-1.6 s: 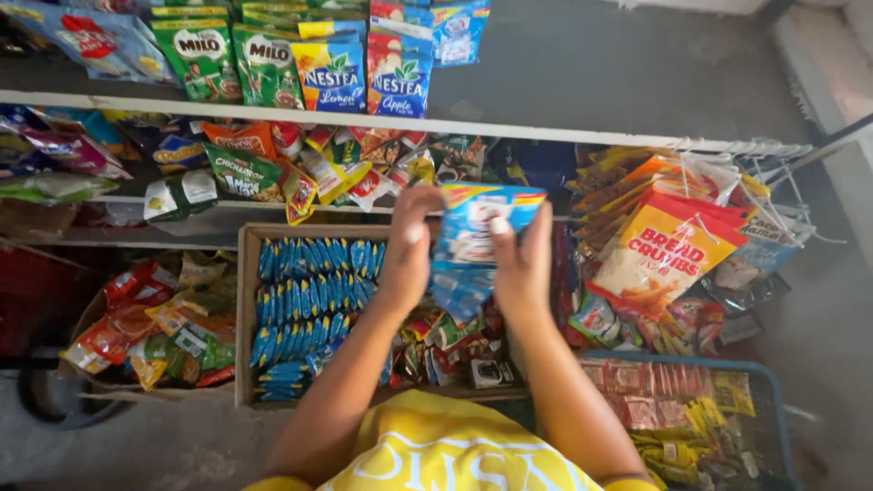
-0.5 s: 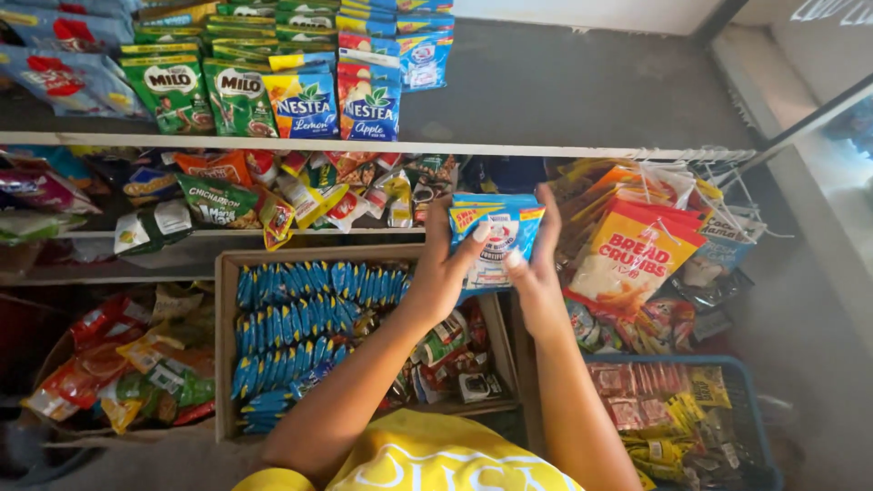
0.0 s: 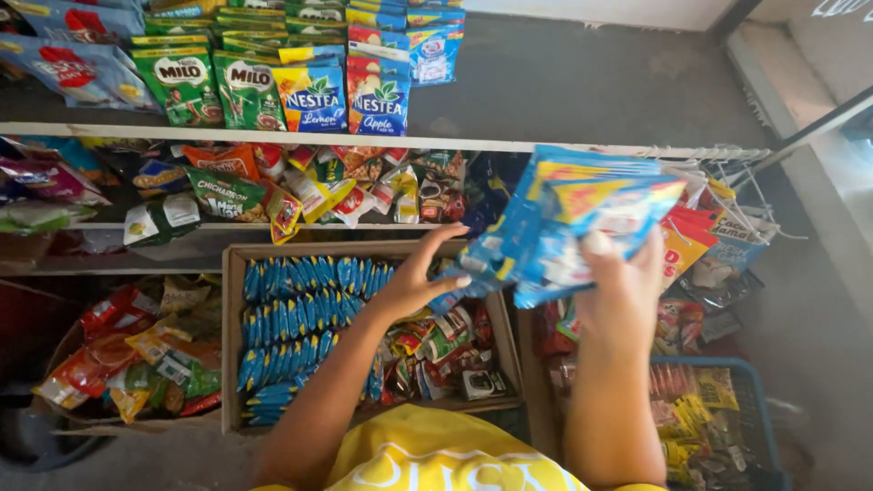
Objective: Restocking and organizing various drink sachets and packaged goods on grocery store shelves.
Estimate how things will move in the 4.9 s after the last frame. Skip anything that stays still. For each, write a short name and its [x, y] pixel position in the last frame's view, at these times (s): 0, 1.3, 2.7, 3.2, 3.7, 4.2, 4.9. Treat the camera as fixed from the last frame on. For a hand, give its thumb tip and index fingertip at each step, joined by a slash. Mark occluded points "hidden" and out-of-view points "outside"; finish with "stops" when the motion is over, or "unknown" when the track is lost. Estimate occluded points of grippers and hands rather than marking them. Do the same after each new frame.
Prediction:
bunch of blue Bear Brand milk sachets: [580, 229] [511, 233] [508, 241] [524, 235] [513, 248] [520, 228] [560, 192]
left hand: [470, 285]/[463, 224] [499, 219]/[476, 167] [459, 214]/[459, 186] [441, 257]/[443, 253] [436, 196]/[445, 183] [456, 291]/[429, 166] [450, 170]/[431, 128]
right hand: [583, 237]/[606, 192] [512, 255]/[552, 159] [556, 236]/[529, 209] [594, 243]/[568, 219] [563, 265]/[542, 214] [582, 242]/[569, 199] [605, 199]/[588, 156]

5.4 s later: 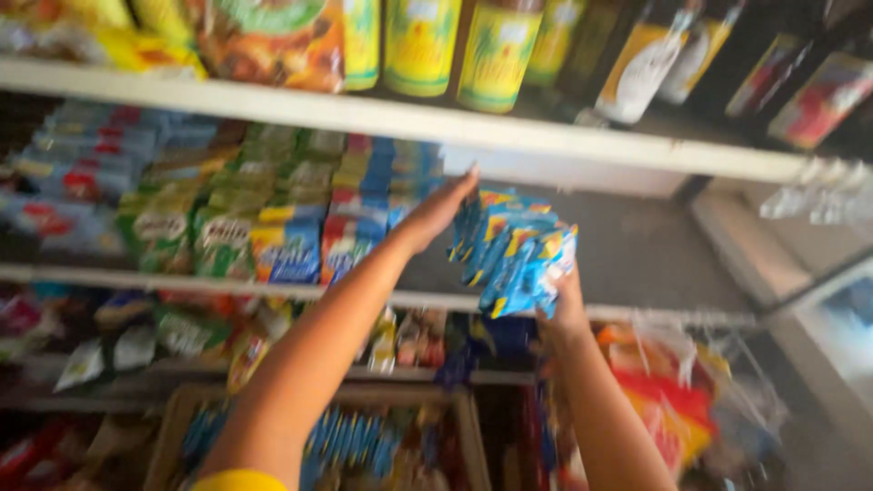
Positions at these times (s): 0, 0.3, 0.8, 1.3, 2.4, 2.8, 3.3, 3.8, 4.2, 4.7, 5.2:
bunch of blue Bear Brand milk sachets: [516, 252] [519, 226] [493, 233] [508, 230] [486, 229] [465, 217] stops
small bunch of blue Bear Brand milk sachets: hidden hidden hidden hidden hidden hidden [384, 459] [385, 437] [397, 399] [388, 380] [420, 268]
left hand: [470, 171]/[483, 185] [507, 154]/[504, 158] [496, 170]/[496, 157] [496, 229]/[500, 204] [506, 290]/[527, 231] [412, 433]/[429, 413] outside/[355, 485] outside/[341, 485] [402, 434]/[383, 388] [398, 405]/[385, 373] [421, 310]/[409, 286]
right hand: [554, 271]/[550, 227] [539, 235]/[544, 197] [502, 248]/[530, 180] [517, 233]/[505, 214] [523, 198]/[515, 192] [500, 362]/[483, 366] [399, 481]/[406, 485] [421, 452]/[425, 445] [442, 408]/[439, 381] [450, 362]/[432, 356] [454, 264]/[456, 237]

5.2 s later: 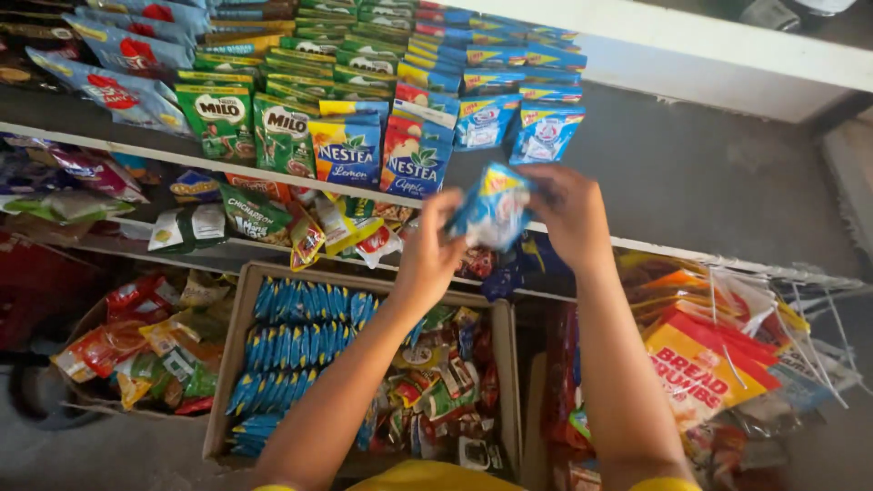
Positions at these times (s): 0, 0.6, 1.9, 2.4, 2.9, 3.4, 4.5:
small bunch of blue Bear Brand milk sachets: [491, 207] [481, 148] [467, 120] stops
bunch of blue Bear Brand milk sachets: [371, 306] [371, 306] [399, 367] [433, 342] [456, 329] [460, 341] [458, 328]
left hand: [477, 242]/[467, 214] [451, 268]/[434, 236] [406, 410]/[385, 376] [420, 374]/[410, 296] [407, 387]/[366, 292] [401, 295]/[414, 272] [391, 286]/[419, 271]
right hand: [519, 194]/[526, 162] [500, 136]/[506, 96] [412, 376]/[422, 373] [455, 330]/[461, 303] [489, 305]/[497, 276] [509, 328]/[522, 284] [478, 332]/[502, 293]

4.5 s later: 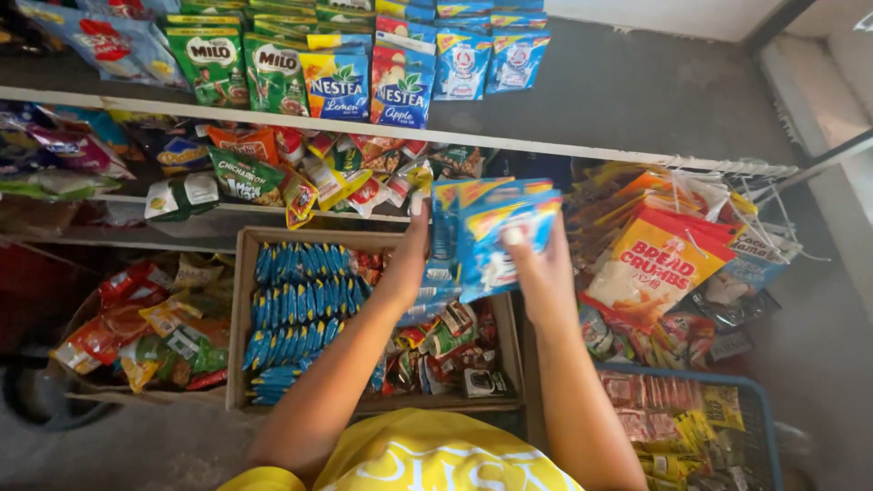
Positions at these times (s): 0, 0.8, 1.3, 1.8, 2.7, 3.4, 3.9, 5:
bunch of blue Bear Brand milk sachets: [488, 240] [518, 226] [502, 233] [511, 235] [533, 233] [585, 232] [650, 124] [599, 89]
left hand: [426, 207]/[443, 199] [432, 271]/[434, 219] [429, 198]/[444, 183] [462, 220]/[445, 173] [433, 201]/[448, 184] [450, 224]/[424, 148] [573, 44]/[597, 38] outside
right hand: [514, 230]/[528, 202] [556, 243]/[539, 179] [549, 246]/[536, 196] [551, 246]/[530, 195] [616, 249]/[582, 240] [674, 254]/[629, 285] [679, 145]/[685, 113] [606, 116]/[643, 45]

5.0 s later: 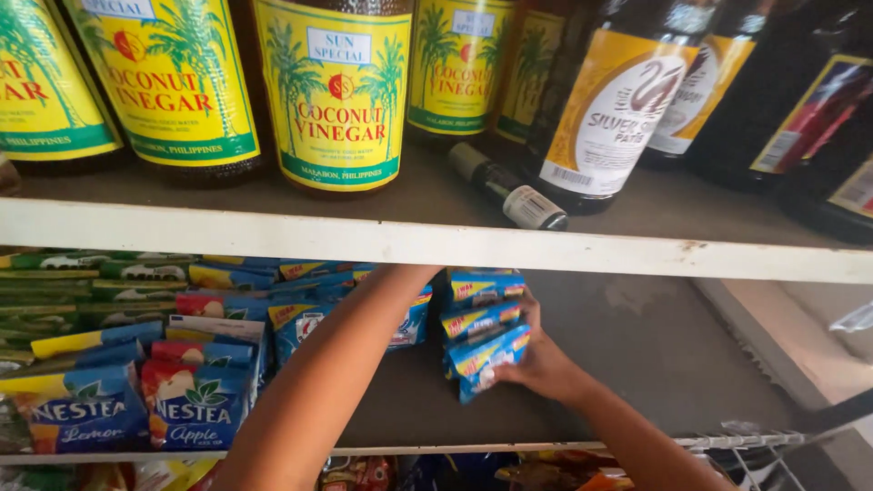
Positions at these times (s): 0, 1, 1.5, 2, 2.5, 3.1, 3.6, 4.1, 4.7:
bunch of blue Bear Brand milk sachets: [483, 331] [485, 313] [491, 321] [458, 285] stops
left hand: [477, 224]/[464, 210] [477, 311]/[483, 270] [480, 373]/[495, 303] [421, 473]/[425, 403] outside outside outside outside outside
right hand: [489, 371]/[518, 285] [509, 265]/[503, 266] [528, 254]/[512, 256] [551, 322]/[555, 305] outside outside outside outside outside

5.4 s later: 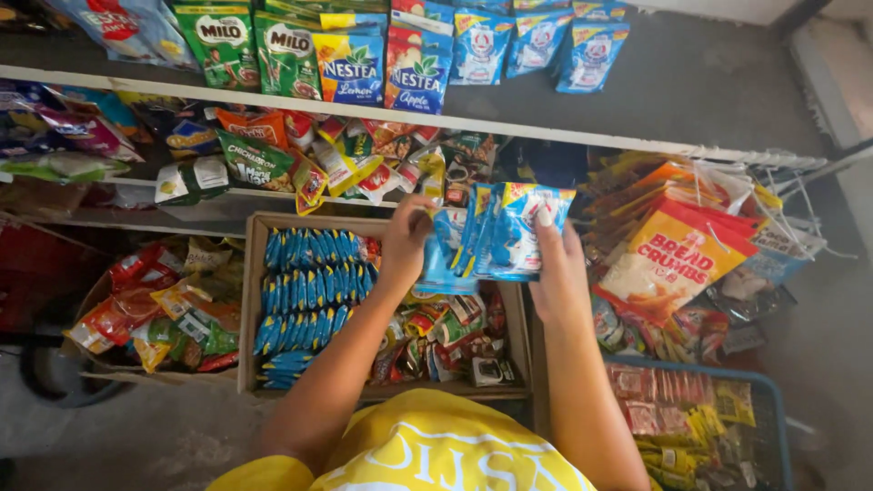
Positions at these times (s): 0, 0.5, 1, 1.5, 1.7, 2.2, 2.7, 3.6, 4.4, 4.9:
small bunch of blue Bear Brand milk sachets: [505, 235] [517, 184] [505, 66] [508, 65] [505, 34] [478, 101] stops
blue Nestea Apple sachet: hidden hidden hidden hidden hidden hidden [358, 374] hidden hidden [352, 355]
blue Bear Brand milk sachet pack: hidden hidden hidden hidden hidden hidden hidden [365, 382] [378, 335] [393, 273]
left hand: [439, 223]/[440, 215] [488, 166]/[498, 138] [519, 78]/outside [476, 95]/[501, 26] [481, 73]/[499, 8] [442, 134]/[434, 79] [345, 362]/[316, 354] [343, 391]/[339, 373] [360, 335]/[369, 336] [350, 270]/[344, 249]
right hand: [544, 217]/[547, 193] [534, 173]/[541, 153] [511, 64]/[532, 51] [495, 99]/[525, 34] [489, 88]/[530, 30] [536, 96]/[525, 81] [408, 355]/[406, 342] [381, 359]/[389, 357] [381, 360]/[383, 353] [399, 252]/[400, 229]

